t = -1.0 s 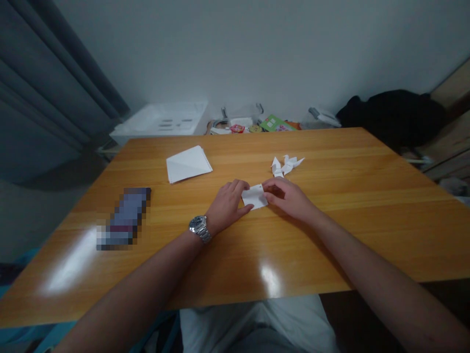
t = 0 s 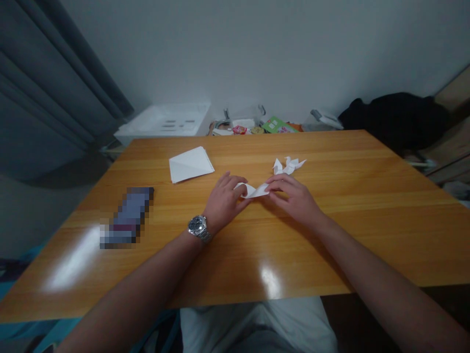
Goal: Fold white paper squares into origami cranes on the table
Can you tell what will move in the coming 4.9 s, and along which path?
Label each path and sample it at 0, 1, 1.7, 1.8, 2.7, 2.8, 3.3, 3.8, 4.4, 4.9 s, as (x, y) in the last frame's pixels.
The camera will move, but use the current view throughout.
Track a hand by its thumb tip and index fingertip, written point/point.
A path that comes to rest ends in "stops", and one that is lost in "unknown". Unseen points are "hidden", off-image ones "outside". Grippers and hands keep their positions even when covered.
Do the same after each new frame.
left hand: (252, 199)/(247, 197) (254, 215)/(258, 204) (260, 227)/(269, 212) (260, 228)/(269, 212) (258, 226)/(261, 213) (258, 225)/(261, 214) (258, 225)/(261, 214) (258, 222)/(261, 213) stops
right hand: (270, 194)/(265, 193) (273, 197)/(267, 199) (268, 196)/(268, 194) (267, 196)/(269, 196) (268, 195)/(268, 195) (267, 194)/(268, 195) (265, 194)/(267, 194) (275, 196)/(275, 198) (268, 193)/(268, 194) (265, 193)/(268, 193)

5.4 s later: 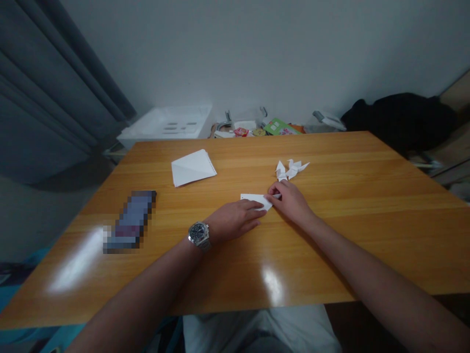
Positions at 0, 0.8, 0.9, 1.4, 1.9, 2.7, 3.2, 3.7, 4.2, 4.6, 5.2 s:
white paper being folded: (259, 200) (259, 200) (260, 200) (256, 195) (254, 193) (255, 194) (252, 195) (252, 195) (255, 196) (249, 189) (245, 188)
left hand: (260, 224)/(268, 214) (259, 224)/(267, 215) (260, 225)/(267, 215) (255, 221)/(261, 209) (255, 221)/(260, 207) (255, 223)/(260, 208) (255, 225)/(261, 208) (255, 226)/(261, 207) (255, 224)/(261, 208) (261, 217)/(260, 198) (267, 218)/(258, 200)
right hand: (267, 196)/(271, 196) (267, 195)/(271, 196) (267, 195)/(270, 196) (275, 189)/(274, 183) (268, 216)/(256, 202) (278, 195)/(271, 185) (270, 213)/(260, 195) (267, 220)/(258, 199) (271, 205)/(269, 185) (271, 207)/(269, 188) (264, 216)/(257, 195)

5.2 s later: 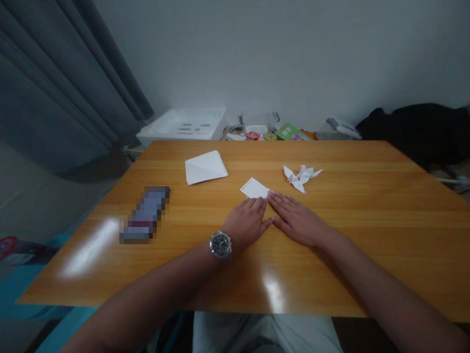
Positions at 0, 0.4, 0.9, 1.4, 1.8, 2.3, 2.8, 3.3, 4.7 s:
white paper being folded: (255, 190) (257, 191) (259, 187) (261, 187) (264, 189) (270, 199) (272, 209) (266, 208) (268, 197)
left hand: (276, 221)/(267, 203) (275, 222)/(268, 201) (270, 216)/(266, 198) (269, 217)/(265, 198) (268, 212)/(262, 202) (265, 214)/(264, 204) (259, 210)/(267, 204) (270, 222)/(265, 201) (259, 197)/(259, 193)
right hand: (272, 219)/(266, 198) (281, 216)/(278, 197) (279, 223)/(270, 203) (279, 222)/(270, 205) (273, 232)/(263, 217) (283, 206)/(274, 194) (282, 209)/(274, 202) (281, 212)/(272, 208) (283, 202)/(279, 197)

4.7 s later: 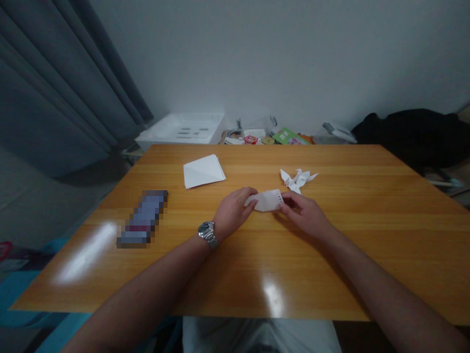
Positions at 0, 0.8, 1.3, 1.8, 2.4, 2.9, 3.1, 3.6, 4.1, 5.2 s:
left hand: (257, 201)/(257, 197) (263, 219)/(263, 208) (264, 216)/(261, 211) (268, 221)/(266, 217) (270, 227)/(275, 213) (270, 228)/(272, 214) (270, 230)/(272, 214) (272, 234)/(271, 216) (271, 234)/(270, 215) (267, 227)/(270, 214)
right hand: (280, 206)/(277, 201) (282, 210)/(273, 205) (279, 212)/(273, 214) (278, 203)/(276, 205) (276, 201)/(274, 198) (273, 200)/(274, 200) stops

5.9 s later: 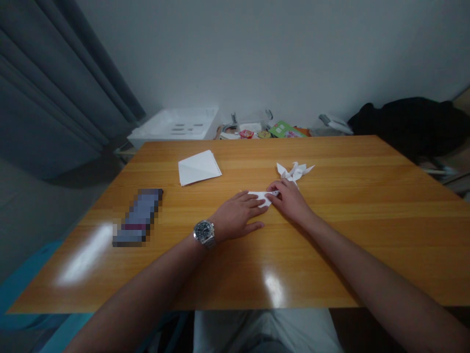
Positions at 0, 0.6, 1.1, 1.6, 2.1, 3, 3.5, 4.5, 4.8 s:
left hand: (265, 226)/(269, 209) (263, 227)/(270, 209) (264, 226)/(270, 209) (263, 226)/(270, 208) (263, 226)/(270, 210) (263, 226)/(270, 210) (264, 226)/(270, 210) (260, 217)/(261, 204) (261, 217)/(260, 204)
right hand: (268, 194)/(269, 193) (277, 209)/(266, 203) (276, 214)/(266, 208) (279, 215)/(268, 202) (281, 210)/(271, 198) (282, 211)/(273, 194) (281, 214)/(272, 197) (283, 208)/(278, 191) (283, 206)/(278, 189)

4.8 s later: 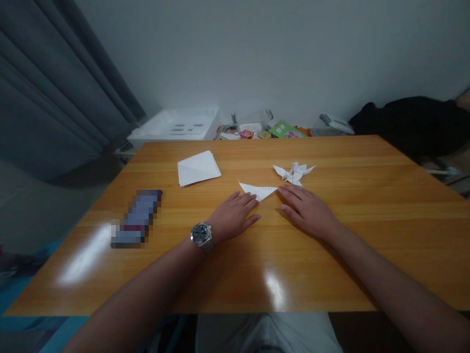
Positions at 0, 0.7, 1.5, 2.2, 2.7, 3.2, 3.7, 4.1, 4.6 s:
white paper being folded: (259, 192) (262, 195) (262, 197) (262, 203) stops
left hand: (261, 217)/(260, 205) (260, 222)/(261, 203) (263, 216)/(261, 200) (260, 218)/(263, 202) (257, 211)/(259, 200) (258, 210)/(259, 202) (258, 210)/(261, 202) (257, 206)/(260, 202) (257, 206)/(259, 203)
right hand: (283, 207)/(278, 190) (282, 211)/(273, 198) (274, 224)/(264, 210) (273, 203)/(261, 198) (272, 205)/(263, 202) (271, 205)/(263, 204) stops

